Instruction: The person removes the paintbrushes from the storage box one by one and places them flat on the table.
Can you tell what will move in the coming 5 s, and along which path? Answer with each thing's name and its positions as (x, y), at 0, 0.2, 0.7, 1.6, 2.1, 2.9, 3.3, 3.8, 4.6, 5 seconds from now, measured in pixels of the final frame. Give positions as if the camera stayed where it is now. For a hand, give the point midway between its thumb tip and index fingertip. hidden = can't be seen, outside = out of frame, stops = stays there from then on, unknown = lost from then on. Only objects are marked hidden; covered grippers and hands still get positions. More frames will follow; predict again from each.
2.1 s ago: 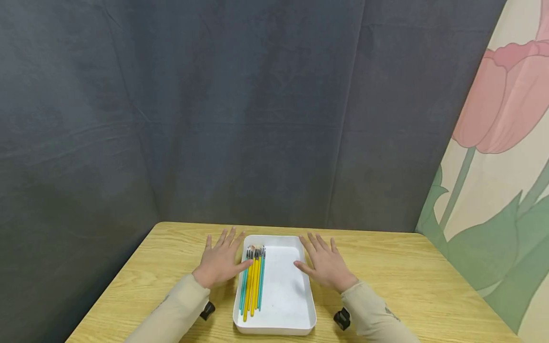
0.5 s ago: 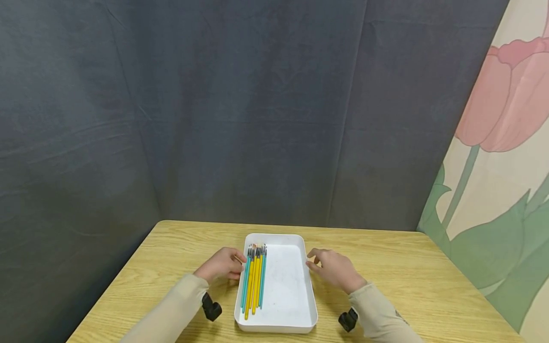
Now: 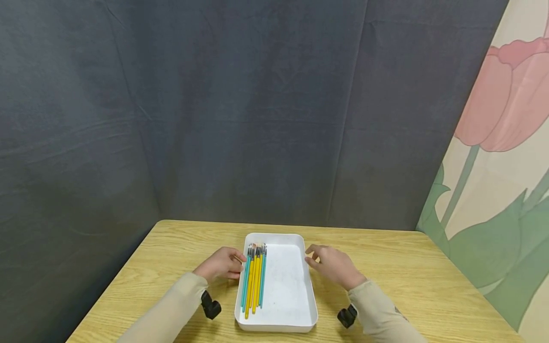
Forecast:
thin teal paintbrush: (264, 276) (264, 276) (264, 276) (264, 276) (264, 276) (268, 278) (267, 277) (269, 277) (296, 257) (321, 262)
right hand: (311, 258) (310, 256) (293, 246) (272, 255) (270, 262) (272, 266) (272, 266) (273, 262) (299, 238) (322, 242)

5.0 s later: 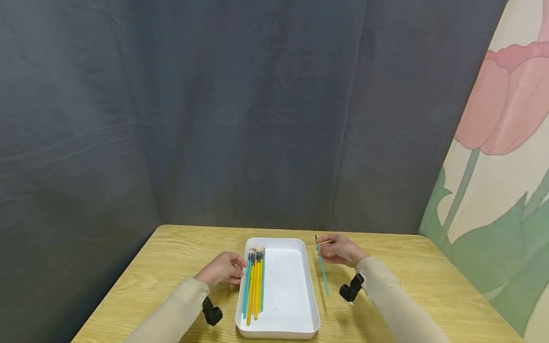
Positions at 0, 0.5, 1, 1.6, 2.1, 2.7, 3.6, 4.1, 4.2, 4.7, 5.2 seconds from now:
thin teal paintbrush: (322, 266) (325, 283) (322, 283) (322, 283) (324, 285) (324, 286) (321, 293) stops
right hand: (323, 246) (325, 265) (321, 268) (319, 269) (319, 269) (320, 268) (313, 246) (280, 253) (275, 255) (270, 263) (269, 266)

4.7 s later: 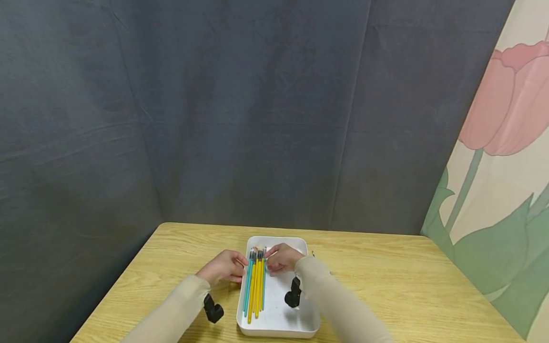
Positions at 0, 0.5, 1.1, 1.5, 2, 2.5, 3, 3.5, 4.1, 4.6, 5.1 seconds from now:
teal paintbrush: (264, 279) (264, 279) (266, 280) (268, 279) (273, 275) (293, 263) (323, 261) (329, 276) (330, 280) stops
right hand: (271, 262) (269, 265) (272, 268) (272, 267) (276, 261) (295, 245) (323, 244) (329, 260) (329, 266) stops

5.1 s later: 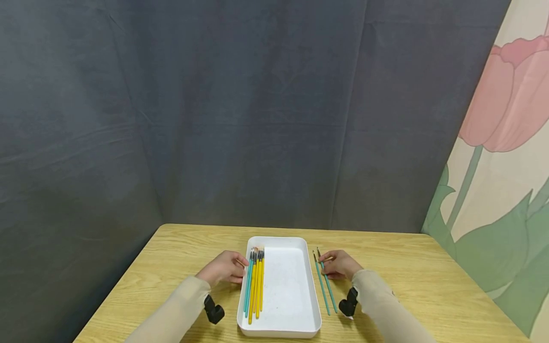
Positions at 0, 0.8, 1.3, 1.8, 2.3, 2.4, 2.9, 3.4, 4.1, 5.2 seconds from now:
teal paintbrush: (327, 280) (324, 279) (325, 279) (317, 261) stops
right hand: (326, 268) (326, 268) (326, 267) (332, 257) (317, 242) (312, 242) (284, 250) (272, 266) (268, 269) (269, 272)

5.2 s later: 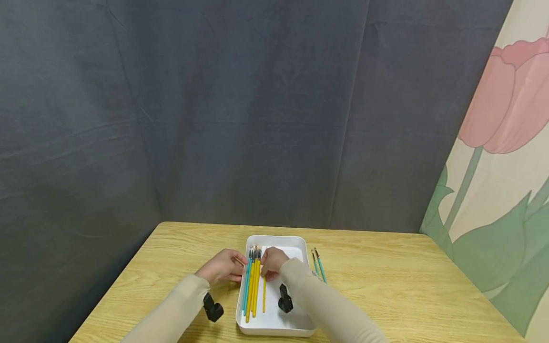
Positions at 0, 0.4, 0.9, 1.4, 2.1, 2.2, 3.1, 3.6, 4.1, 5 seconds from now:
yellow paintbrush: (264, 280) (266, 280) (268, 277) (273, 270) (306, 263) (312, 264) (330, 278) stops
right hand: (268, 271) (270, 270) (272, 264) (276, 255) (308, 249) (314, 249) (332, 263) (332, 268) stops

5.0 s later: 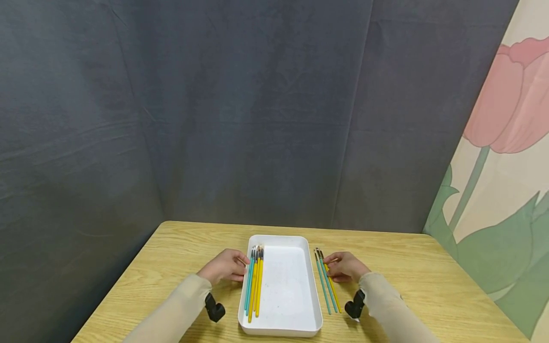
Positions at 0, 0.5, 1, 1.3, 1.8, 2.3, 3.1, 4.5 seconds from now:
right hand: (332, 270) (332, 270) (332, 270) (332, 268) (330, 254) (311, 246) (272, 255) (265, 269)

